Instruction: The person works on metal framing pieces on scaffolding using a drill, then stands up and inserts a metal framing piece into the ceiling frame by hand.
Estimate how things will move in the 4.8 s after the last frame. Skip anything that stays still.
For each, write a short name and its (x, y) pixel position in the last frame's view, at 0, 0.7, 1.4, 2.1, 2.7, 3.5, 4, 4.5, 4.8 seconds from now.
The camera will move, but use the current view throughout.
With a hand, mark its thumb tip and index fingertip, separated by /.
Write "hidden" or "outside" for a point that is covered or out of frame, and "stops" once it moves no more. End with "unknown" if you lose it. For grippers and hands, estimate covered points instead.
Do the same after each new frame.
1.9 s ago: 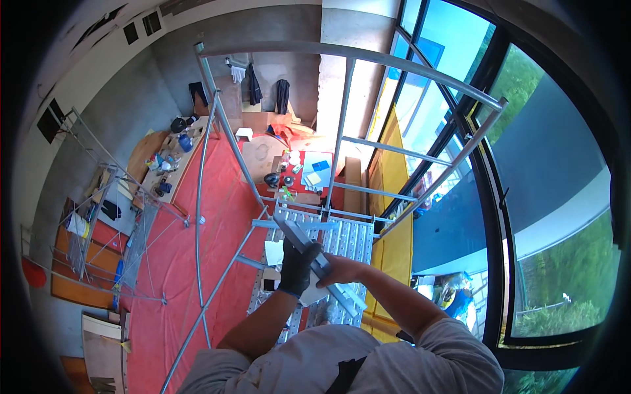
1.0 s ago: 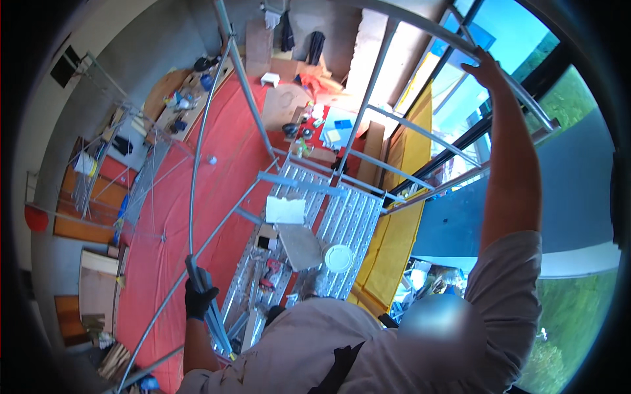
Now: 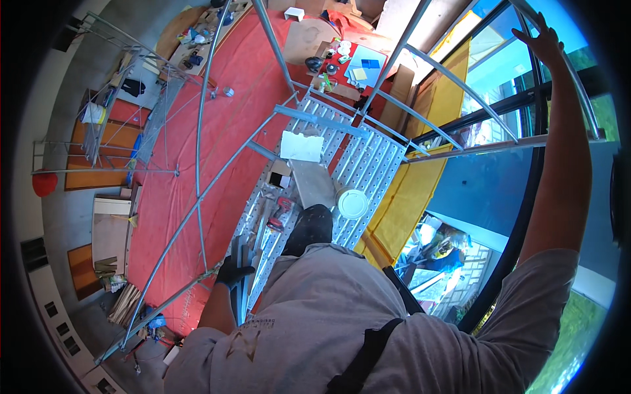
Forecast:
short gray metal channel: (239, 276) (244, 283) (243, 278) (250, 275) (251, 276) (240, 262) (234, 189) (227, 190) (233, 239)
short gray metal channel: (234, 278) (238, 285) (238, 280) (244, 277) (246, 279) (234, 264) (229, 191) (221, 194) (228, 244)
left hand: (250, 274)/(238, 263) (253, 276)/(240, 264) (254, 273)/(240, 258) (263, 271)/(243, 255) (261, 271)/(247, 258) (252, 253)/(232, 237) (251, 185)/(228, 155) (241, 189)/(218, 165) (242, 234)/(218, 221)

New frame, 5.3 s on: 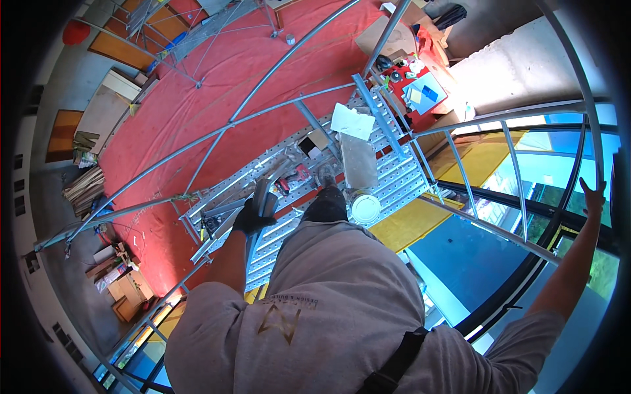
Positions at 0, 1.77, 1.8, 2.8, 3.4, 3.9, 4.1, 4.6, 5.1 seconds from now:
short gray metal channel: (262, 212) (539, 108) (546, 107) hidden hidden hidden hidden hidden hidden
short gray metal channel: (256, 214) (534, 103) (540, 103) hidden (590, 218) (570, 212) (558, 210) (560, 167) (570, 147)
left hand: (274, 221)/(255, 197) (544, 127)/(560, 98) (553, 124)/(565, 96) unknown

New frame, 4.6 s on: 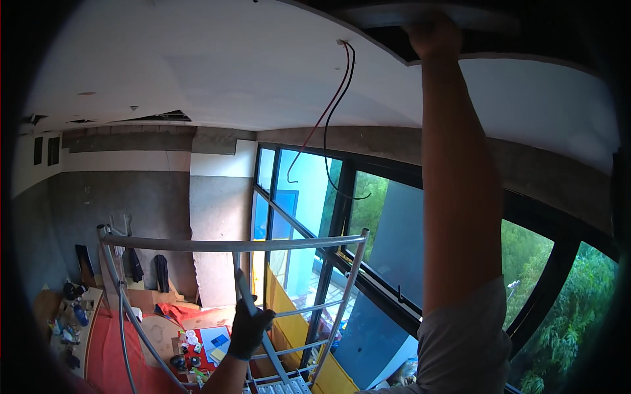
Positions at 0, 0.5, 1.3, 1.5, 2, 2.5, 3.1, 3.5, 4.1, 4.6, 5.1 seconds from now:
short gray metal channel: (424, 17) (415, 29) (416, 20) (424, 25) (435, 27) (464, 31) (454, 35) stops
short gray metal channel: (258, 325) (246, 316) (264, 334) (284, 332) (383, 94) (398, 60) (384, 57) (383, 55) (365, 65) (351, 73) (350, 73)
left hand: (270, 311)/(256, 297) (258, 302)/(244, 286) (277, 321)/(263, 305) (297, 318)/(281, 301) (386, 127)/(377, 77) (457, 29)/outside (439, 27)/outside (429, 30)/outside (432, 31)/(415, 1) (414, 21)/(391, 12) (412, 17)/(388, 7)
right hand: (429, 14)/outside (430, 16)/(419, 11) (413, 4)/(406, 10) (409, 13)/(402, 26) (497, 49)/(507, 42) (506, 46)/(504, 35) (496, 46)/(493, 33) (497, 52)/(495, 38) (500, 54)/(505, 41) (497, 40)/(522, 46) (495, 34)/(522, 46)

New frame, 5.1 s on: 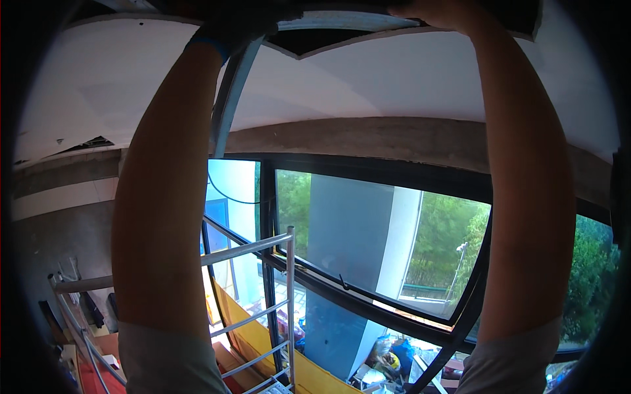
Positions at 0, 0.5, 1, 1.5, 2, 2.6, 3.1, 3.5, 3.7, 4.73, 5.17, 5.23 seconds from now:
short gray metal channel: (340, 20) (312, 16) (329, 17) (340, 19) (340, 19) (319, 18) (349, 19) (347, 19) (312, 19) hidden hidden hidden
short gray metal channel: (235, 79) (187, 64) (233, 55) (228, 64) (229, 65) (210, 77) (223, 69) (230, 73) (205, 70) (380, 109) (358, 271) (351, 288)
left hand: (297, 9)/(275, 3) (250, 13)/(237, 14) (276, 20)/outside (284, 15)/outside (281, 17)/outside (267, 12)/(244, 7) (253, 1)/(244, 6) (266, 11)/(257, 19) (251, 1)/(241, 8) outside (331, 243)/(333, 244) (326, 273)/(317, 260)
right hand: (392, 11)/(426, 19) (389, 14)/(415, 12) (397, 18)/(420, 16) (403, 23)/(426, 24) (401, 25)/(415, 18) (383, 4)/(421, 13) (411, 13)/(422, 7) (417, 18)/(422, 6) (389, 19)/(412, 11) (428, 170)/(428, 143) (402, 309)/(408, 300) (398, 323)/(403, 313)

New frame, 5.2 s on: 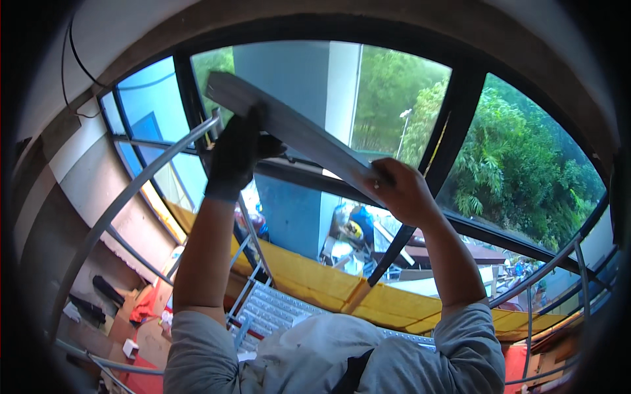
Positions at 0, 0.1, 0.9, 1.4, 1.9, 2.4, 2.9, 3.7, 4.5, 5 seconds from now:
short gray metal channel: (301, 135) (295, 160) (348, 262) (398, 315) (423, 347) (387, 290) (444, 170) (443, 164) (440, 154) (393, 187)
left hand: (258, 106)/(262, 109) (260, 148)/(247, 134) (328, 285)/(327, 272) (357, 327)/(362, 310) (296, 293)/(290, 281) (213, 290)/(206, 289) (254, 378)/(253, 383) outside outside outside
right hand: (368, 180)/(372, 167) (364, 197)/(367, 184) (396, 275)/(401, 257) (402, 316)/(405, 309) (429, 336)/(428, 336) (378, 279)/(382, 279) (441, 161)/(447, 157) (434, 146)/(446, 135) (431, 136)/(446, 122) (382, 178)/(381, 175)

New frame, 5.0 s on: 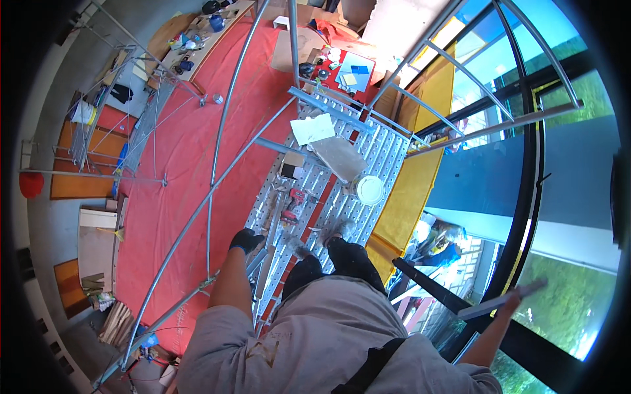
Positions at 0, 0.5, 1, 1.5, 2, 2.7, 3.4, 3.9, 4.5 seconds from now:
short gray metal channel: (503, 300) (382, 236) (373, 224) (380, 222) (371, 224) (374, 192) (384, 198) (385, 203) (385, 205)
red cordless drill: (295, 198) (295, 198) (295, 198) (300, 199) (301, 210) (290, 219) (306, 228) (300, 228) (299, 235)
left hand: (264, 232)/(254, 228) (295, 221)/(283, 214) (297, 207)/(287, 201) (297, 206)/(292, 204) (307, 218)/(301, 213) (303, 249)/(296, 233) (316, 261)/(312, 233) (315, 256)/(306, 228) (311, 261)/(305, 240)
right hand: (516, 289)/(516, 288) (374, 236)/(368, 223) (378, 226)/(374, 214) (381, 224)/(380, 211) (371, 224)/(367, 214) (363, 176)/(359, 177) (376, 178)/(369, 178) (375, 181)/(367, 181) (373, 184)/(368, 186)

